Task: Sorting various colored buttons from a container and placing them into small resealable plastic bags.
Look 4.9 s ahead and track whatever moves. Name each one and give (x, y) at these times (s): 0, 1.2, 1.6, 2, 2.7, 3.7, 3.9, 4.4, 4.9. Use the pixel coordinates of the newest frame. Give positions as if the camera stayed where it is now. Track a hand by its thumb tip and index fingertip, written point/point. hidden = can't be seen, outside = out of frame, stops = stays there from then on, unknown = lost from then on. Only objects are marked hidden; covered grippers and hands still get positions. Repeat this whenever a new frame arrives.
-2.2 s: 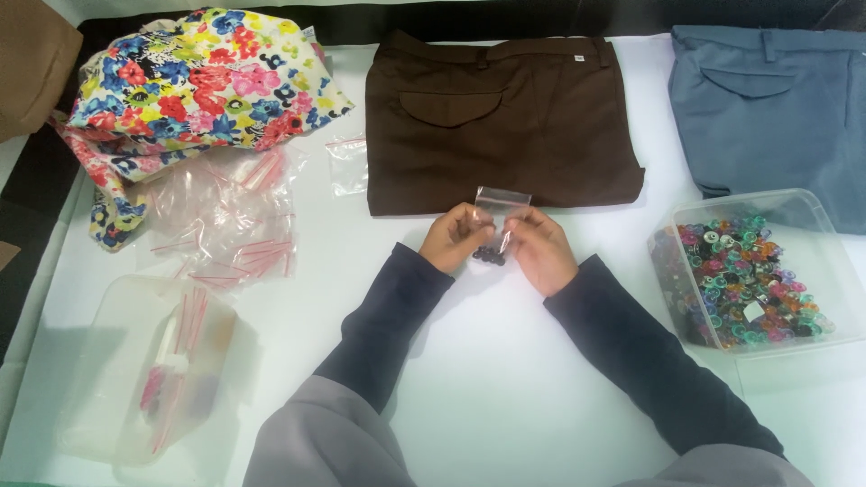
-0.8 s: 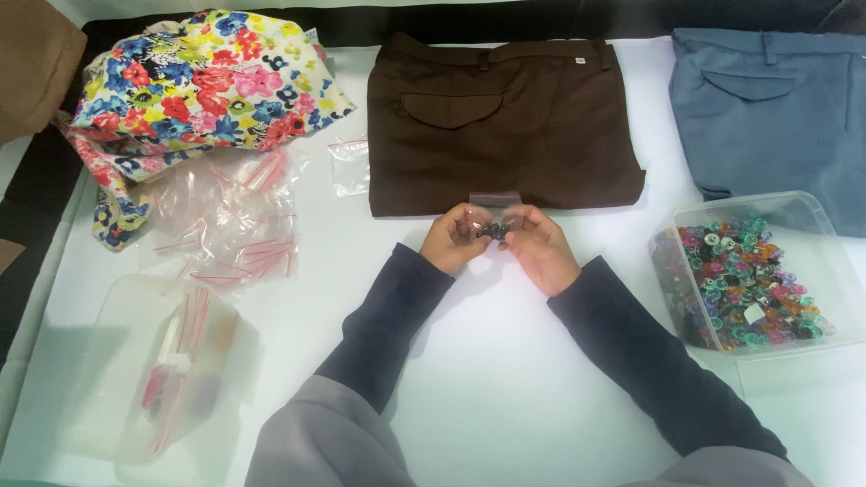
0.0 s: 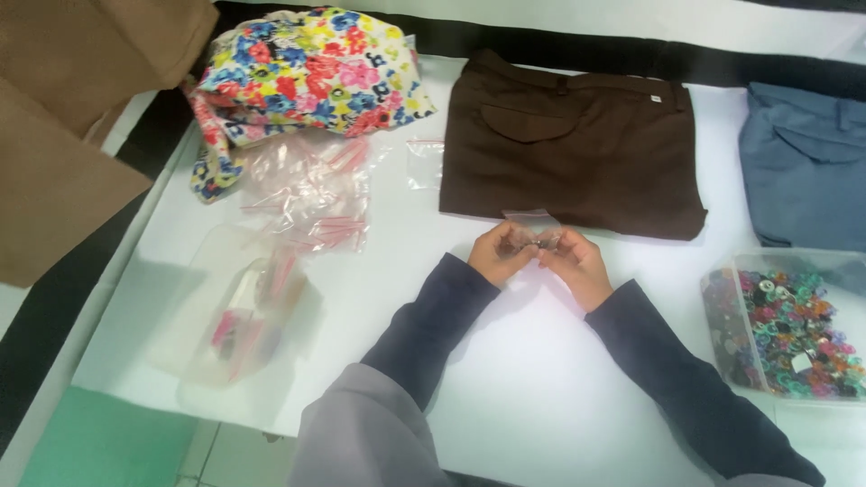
small zip bag of black buttons: (532, 233) (414, 247) (459, 236) (446, 258) (435, 256) (432, 275) (435, 276) (436, 276) (450, 274)
clear plastic tub holding filled bags: (235, 308) (296, 308) (409, 278) (396, 279) (400, 272) (416, 268) (417, 269) (409, 274) (409, 274)
left hand: (536, 251)/(529, 242) (322, 320)/(329, 312) (435, 330)/(430, 309) (423, 347)/(423, 292) (382, 271)/(377, 254) (400, 295)/(390, 277) (395, 297)/(388, 277) (399, 281)/(411, 258) (431, 308)/(441, 282)
right hand: (538, 253)/(538, 242) (430, 241)/(425, 236) (465, 219)/(462, 216) (450, 256)/(449, 249) (447, 240)/(435, 233) (445, 298)/(438, 285) (462, 295)/(455, 287) (462, 294)/(444, 271) (459, 269)/(448, 257)

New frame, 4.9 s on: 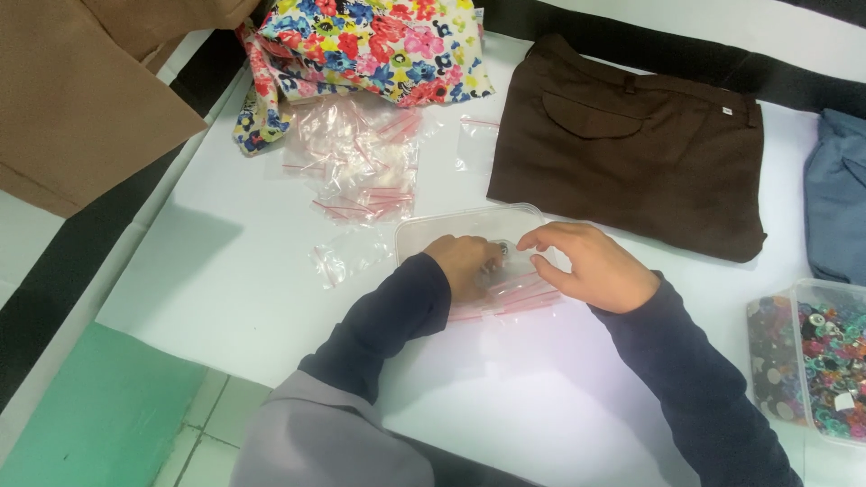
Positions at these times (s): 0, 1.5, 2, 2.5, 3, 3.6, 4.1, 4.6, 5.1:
small zip bag of black buttons: (509, 264) (506, 258) (507, 262) (342, 274) stops
clear plastic tub holding filled bags: (476, 260) (476, 260) (476, 260) (479, 261) (474, 254) (422, 270) (380, 274) (304, 267) (295, 262)
small empty zip bag: (349, 258) (349, 258) (349, 258) (349, 258) (359, 280) hidden hidden (520, 265) (524, 260)
left hand: (487, 295)/(498, 270) (484, 267)/(494, 258) (486, 273)/(501, 257) (407, 251)/(416, 230) (396, 320)/(390, 300) (498, 373)/(512, 342) (535, 341)/(524, 324) (530, 329)/(525, 306) (508, 304)/(501, 278)
right hand: (532, 260)/(519, 246) (529, 267)/(523, 259) (537, 280)/(535, 272) (523, 330)/(523, 271) (526, 304)/(522, 273) (473, 325)/(467, 280) (472, 309)/(451, 281) (386, 330)/(368, 295) (499, 282)/(490, 263)

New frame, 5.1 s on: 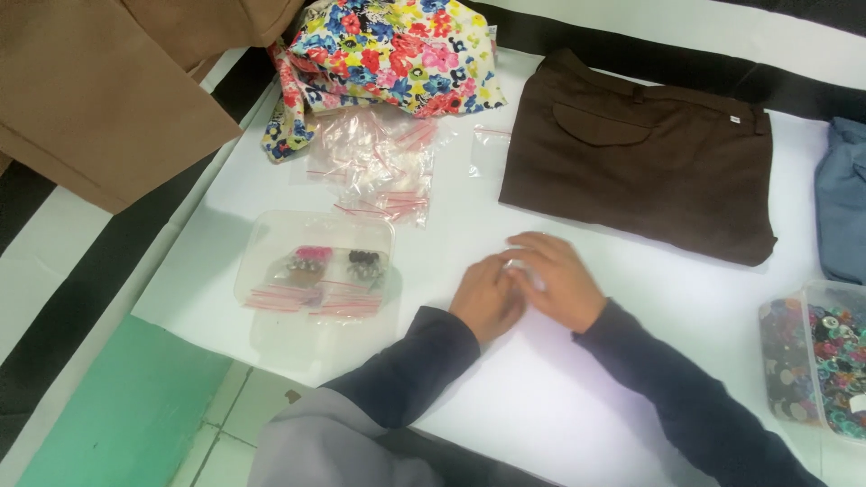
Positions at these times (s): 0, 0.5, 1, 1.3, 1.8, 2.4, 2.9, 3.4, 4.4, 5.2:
small empty zip bag: (537, 257) (541, 253) (572, 257) stops
left hand: (522, 300)/(514, 275) (533, 293)/(539, 268) (596, 301)/(624, 274) (710, 328)/(744, 304) (845, 390)/(851, 340) (816, 348)/(824, 327) (832, 343)/(844, 329) (834, 362)/(829, 344) (821, 359)/(815, 346) outside
right hand: (513, 275)/(504, 257) (566, 301)/(559, 268) (624, 324)/(638, 283) (675, 351)/(707, 309) (786, 391)/(829, 337) (797, 362)/(830, 338) (839, 363)/(841, 339) outside (841, 375)/(856, 356) outside

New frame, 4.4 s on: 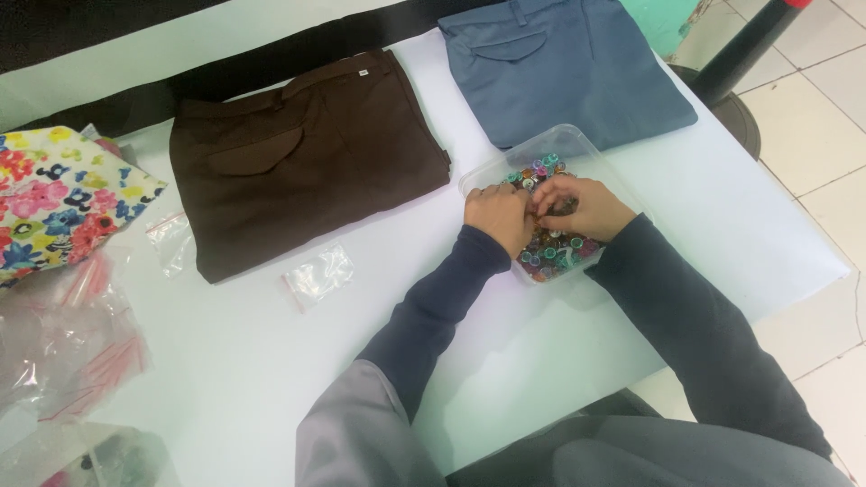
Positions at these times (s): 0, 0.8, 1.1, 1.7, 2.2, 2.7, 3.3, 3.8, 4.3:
small empty zip bag: (318, 276) (318, 276) (318, 276) (318, 276) (268, 322) (184, 349) stops
orange button: hidden hidden (491, 190) (409, 265) (427, 255) stops
left hand: (528, 218)/(521, 210) (541, 190)/(534, 180) (490, 194)/(489, 186) (400, 276)/(392, 260) (360, 299)/(329, 279) (260, 310)/(246, 300) (396, 287)/(398, 260) (517, 242)/(511, 222) (519, 230)/(508, 234)
right hand: (534, 226)/(535, 204) (543, 189)/(535, 180) (492, 195)/(480, 182) (413, 270)/(409, 263) (429, 262)/(425, 252) (428, 264)/(424, 251) (430, 258)/(422, 238) (530, 232)/(525, 199) (526, 238)/(522, 207)

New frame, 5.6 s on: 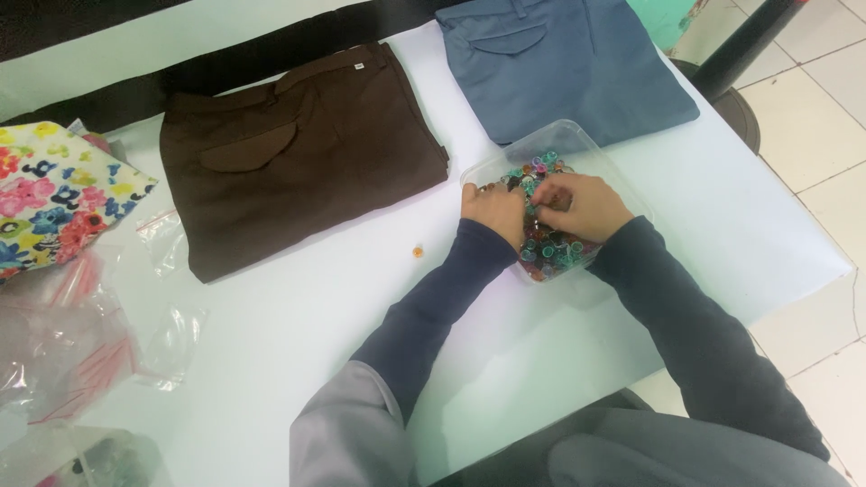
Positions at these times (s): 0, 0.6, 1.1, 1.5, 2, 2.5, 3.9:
orange button: (418, 252) (418, 252) hidden hidden hidden (384, 262) (380, 272)
orange button: hidden hidden (494, 181) (389, 266) (389, 257) (418, 248) (397, 262)
left hand: (505, 217)/(511, 217) (514, 205)/(517, 190) (485, 204)/(492, 176) (386, 273)/(384, 268) (380, 272)/(382, 265) (379, 270)/(378, 263) (379, 282)/(375, 271)
right hand: (535, 214)/(536, 203) (538, 187)/(537, 172) (493, 190)/(487, 179) (389, 273)/(383, 248) (386, 266)/(381, 256) (409, 261)/(407, 248) (390, 269)/(390, 258)

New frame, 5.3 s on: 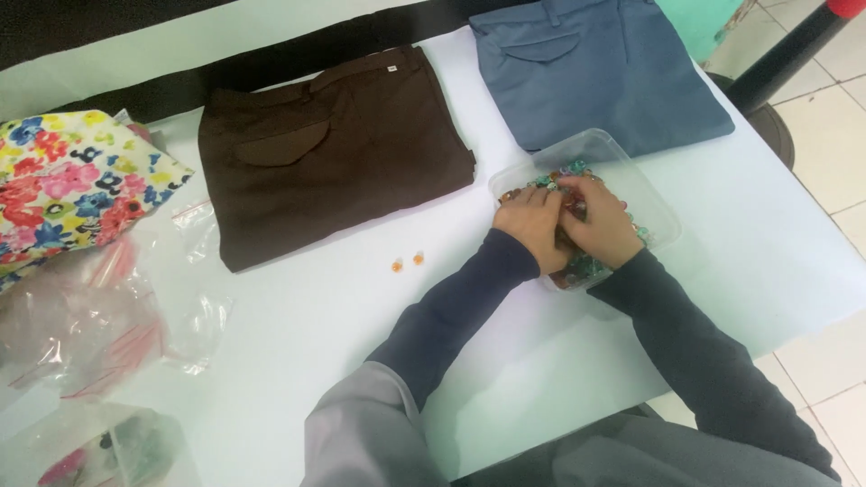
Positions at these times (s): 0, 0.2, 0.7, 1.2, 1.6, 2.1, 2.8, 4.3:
left hand: (562, 243)/(557, 206) (557, 254)/(550, 201) (553, 254)/(544, 220) (547, 257)/(540, 226) (547, 257)/(538, 230) (571, 237)/(567, 211) (574, 229)/(561, 211) (565, 231)/(552, 219)
right hand: (556, 211)/(555, 181) (551, 240)/(549, 189) (548, 240)/(545, 201) (547, 235)/(548, 213) (567, 214)/(555, 203) (585, 217)/(574, 206) (572, 200)/(557, 189) (588, 205)/(570, 186)

